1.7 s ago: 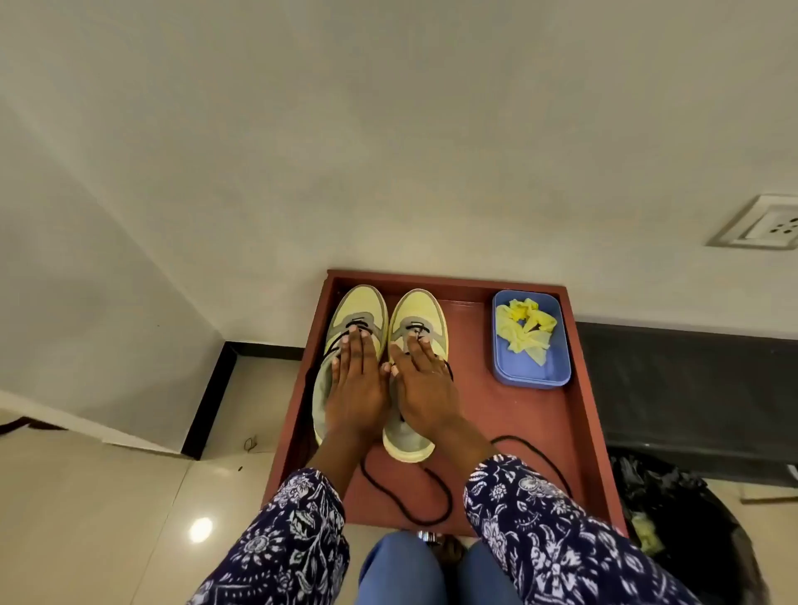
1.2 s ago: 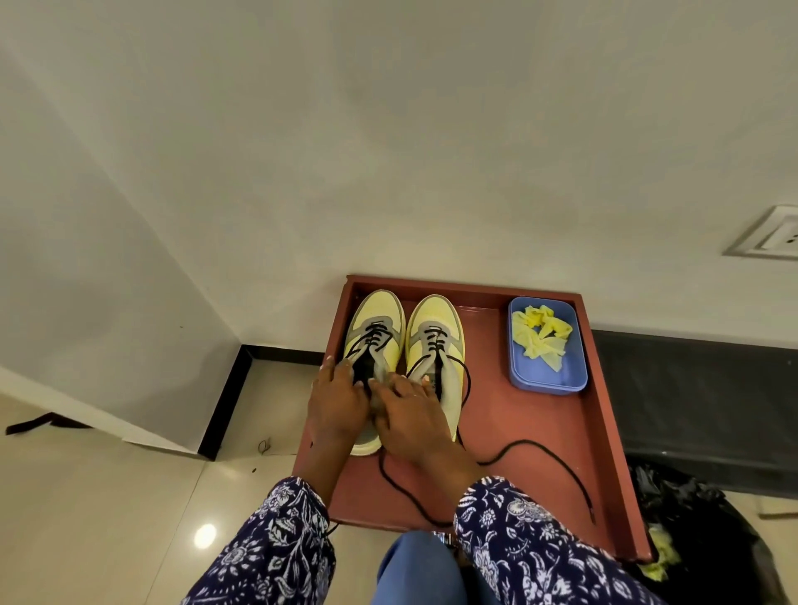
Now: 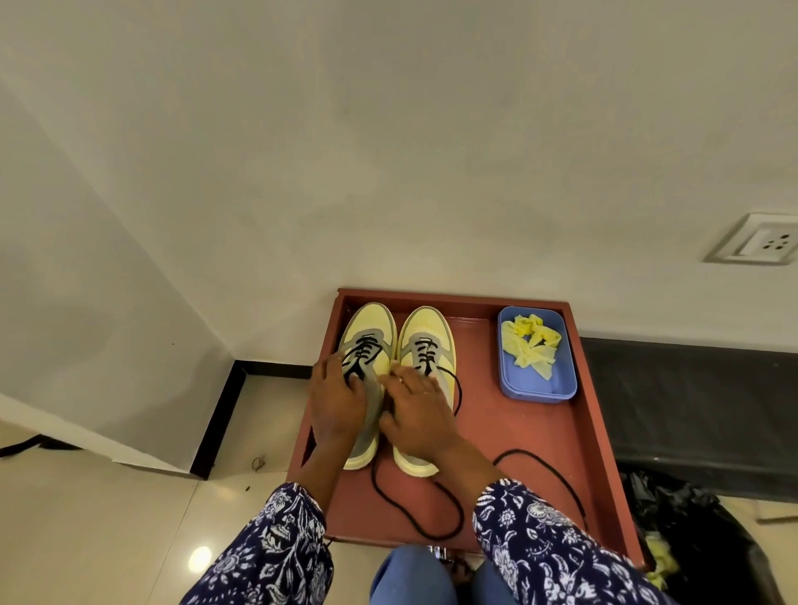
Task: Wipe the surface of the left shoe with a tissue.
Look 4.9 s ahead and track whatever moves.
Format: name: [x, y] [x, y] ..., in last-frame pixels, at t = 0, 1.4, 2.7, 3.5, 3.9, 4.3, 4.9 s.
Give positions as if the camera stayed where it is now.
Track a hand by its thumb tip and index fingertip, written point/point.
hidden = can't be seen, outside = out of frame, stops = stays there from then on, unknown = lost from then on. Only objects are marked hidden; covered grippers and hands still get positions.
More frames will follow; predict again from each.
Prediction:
yellow and grey sneaker (left foot): [359, 384] [361, 384] [361, 384] [357, 383] [361, 385] [372, 398] [399, 418]
yellow and grey sneaker (right foot): [425, 388] [452, 392] [473, 394] stops
left hand: [354, 372]/[345, 354] [439, 385]/[437, 389] [439, 366]/[426, 357] [339, 374]/[330, 362] [340, 376]/[335, 365] [353, 392]/[352, 384] [382, 416]/[379, 406]
right hand: [385, 408]/[385, 369] [471, 393]/[475, 382] [464, 366]/[475, 362] [356, 384]/[364, 346] [368, 375]/[368, 354] [383, 390]/[380, 369] [415, 412]/[411, 388]

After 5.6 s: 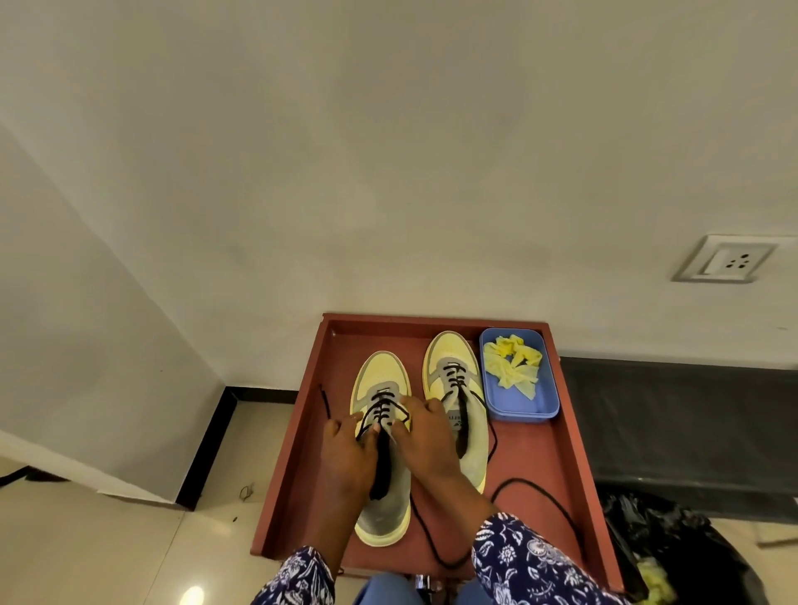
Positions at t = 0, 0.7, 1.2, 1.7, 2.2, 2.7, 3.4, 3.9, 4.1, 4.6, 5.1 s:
yellow and grey sneaker (left foot): [380, 445] [377, 436] [377, 436] [377, 436] [377, 436] [377, 436] [382, 443] [380, 441] [378, 439] [373, 433] [373, 431]
pale yellow tissue: [512, 373] [508, 370] [502, 370] [509, 371] [494, 382] [422, 424] [417, 462] [407, 487] [404, 468] [390, 424] [402, 465]
left hand: [373, 419]/[363, 408] [501, 373]/[501, 358] [513, 397]/[512, 393] [509, 375]/[509, 361] [480, 363]/[485, 358] [410, 413]/[414, 413] [363, 466]/[354, 465] [358, 466]/[351, 459] [357, 464]/[350, 457] [356, 455]/[349, 451] [358, 453]/[351, 453]
right hand: [397, 414]/[401, 392] [517, 374]/[521, 362] [515, 388]/[513, 382] [525, 367]/[520, 372] [486, 374]/[490, 377] [412, 428]/[406, 413] [416, 471]/[415, 441] [405, 499]/[404, 471] [404, 485]/[403, 460] [395, 429]/[386, 409] [404, 478]/[400, 451]

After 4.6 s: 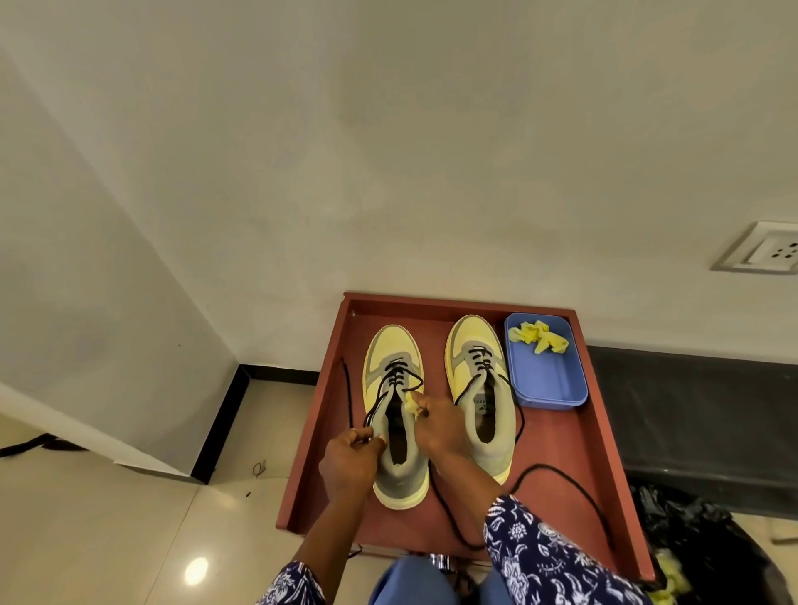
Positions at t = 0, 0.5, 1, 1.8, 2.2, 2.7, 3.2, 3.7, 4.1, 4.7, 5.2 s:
pale yellow tissue: [413, 405] [425, 446] [424, 430] [398, 490] [394, 497] [401, 495] [415, 510] [418, 496] [402, 494] [429, 458] [395, 500]
left hand: [381, 434]/[373, 430] [384, 432]/[376, 432] [395, 409]/[396, 378] [389, 409]/[401, 388] [393, 412]/[403, 390] stops
right hand: [421, 410]/[411, 390] [431, 459]/[426, 432] [430, 435]/[426, 415] [399, 495]/[400, 489] [402, 490]/[406, 488] [407, 489]/[411, 489] [418, 498]/[421, 500] [425, 491]/[419, 480] [405, 497]/[402, 491] [433, 470]/[429, 448] [401, 505]/[397, 504]

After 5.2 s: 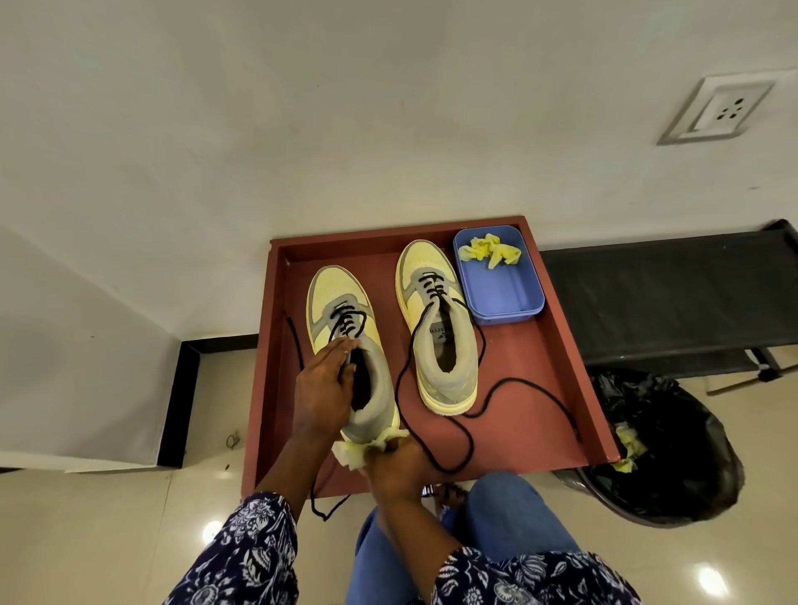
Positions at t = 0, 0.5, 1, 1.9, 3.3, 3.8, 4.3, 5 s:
yellow and grey sneaker (left foot): [350, 355] [349, 356] [342, 368] [342, 365] [342, 366] [332, 381] stops
pale yellow tissue: [367, 447] [396, 397] [377, 432] [376, 385] [375, 366] [366, 428] [366, 370] [364, 379]
left hand: [347, 366]/[352, 339] [342, 365]/[352, 339] [327, 378]/[336, 353] [325, 370]/[335, 347] [321, 372]/[335, 349] [309, 386]/[319, 363] stops
right hand: [373, 450]/[369, 450] [404, 417]/[387, 401] [376, 449]/[368, 438] [379, 405]/[362, 379] [377, 384]/[365, 361] [363, 442]/[353, 417] [369, 379]/[361, 363] [367, 391]/[360, 370]

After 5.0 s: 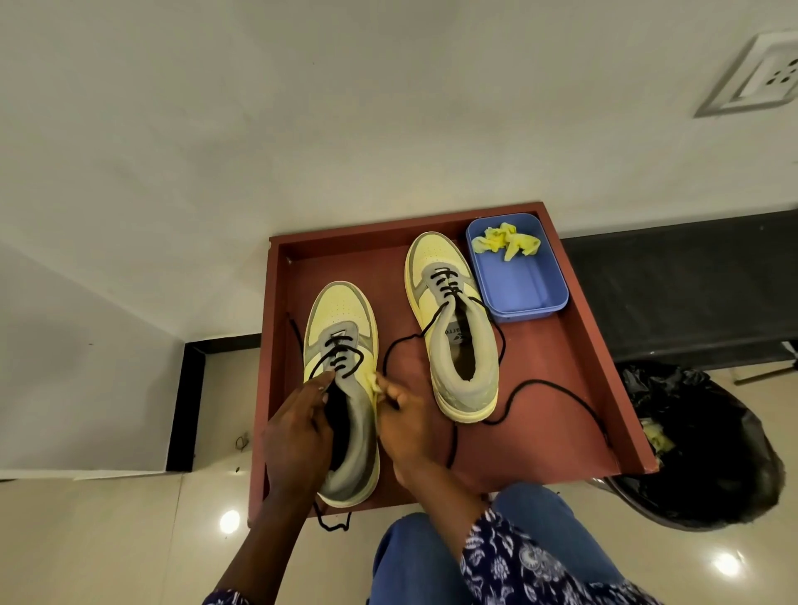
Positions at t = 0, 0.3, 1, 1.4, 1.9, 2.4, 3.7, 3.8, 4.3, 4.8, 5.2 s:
pale yellow tissue: [375, 385] [381, 422] [373, 333] [373, 365] [364, 344] [359, 335] [369, 396] [369, 397] [362, 405] [371, 371] [370, 331]
right hand: [379, 399]/[371, 376] [381, 425]/[374, 405] [376, 335]/[370, 322] [377, 387]/[368, 367] [372, 353]/[364, 337] [376, 350]/[361, 334] [376, 403]/[358, 384] [374, 397]/[360, 380] [369, 421]/[356, 405] [383, 372]/[371, 360] [383, 340]/[373, 327]

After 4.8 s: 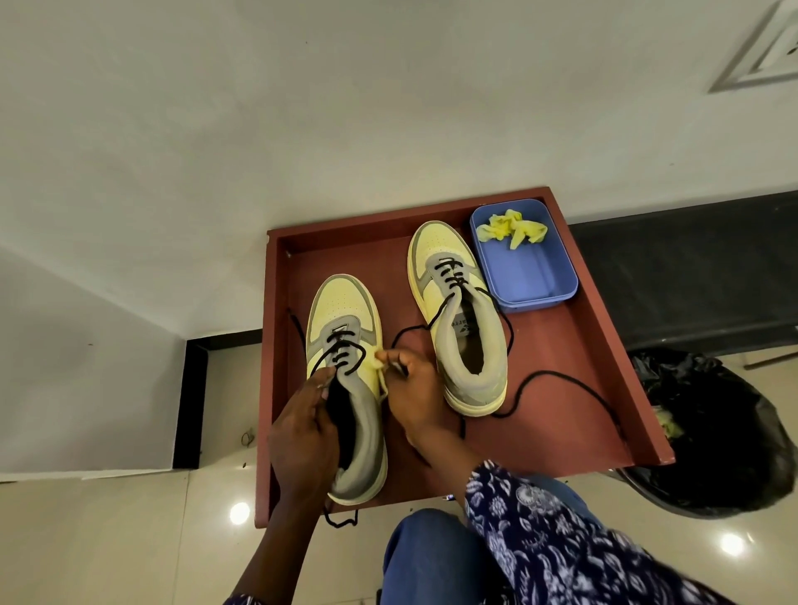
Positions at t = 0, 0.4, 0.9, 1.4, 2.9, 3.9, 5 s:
yellow and grey sneaker (left foot): [345, 384] [346, 385] [345, 385] [345, 385] [345, 414] stops
pale yellow tissue: [375, 365] [373, 324] [384, 385] [385, 455] [384, 400] [379, 321] [349, 302]
left hand: [314, 400]/[326, 367] [313, 400]/[327, 367] [314, 400]/[326, 368] [315, 399]/[325, 368] [334, 422]/[353, 390] stops
right hand: [388, 366]/[376, 354] [387, 333]/[376, 320] [391, 406]/[373, 398] [388, 469]/[384, 482] [386, 409]/[375, 388] [389, 346]/[375, 324] [357, 307]/[354, 308]

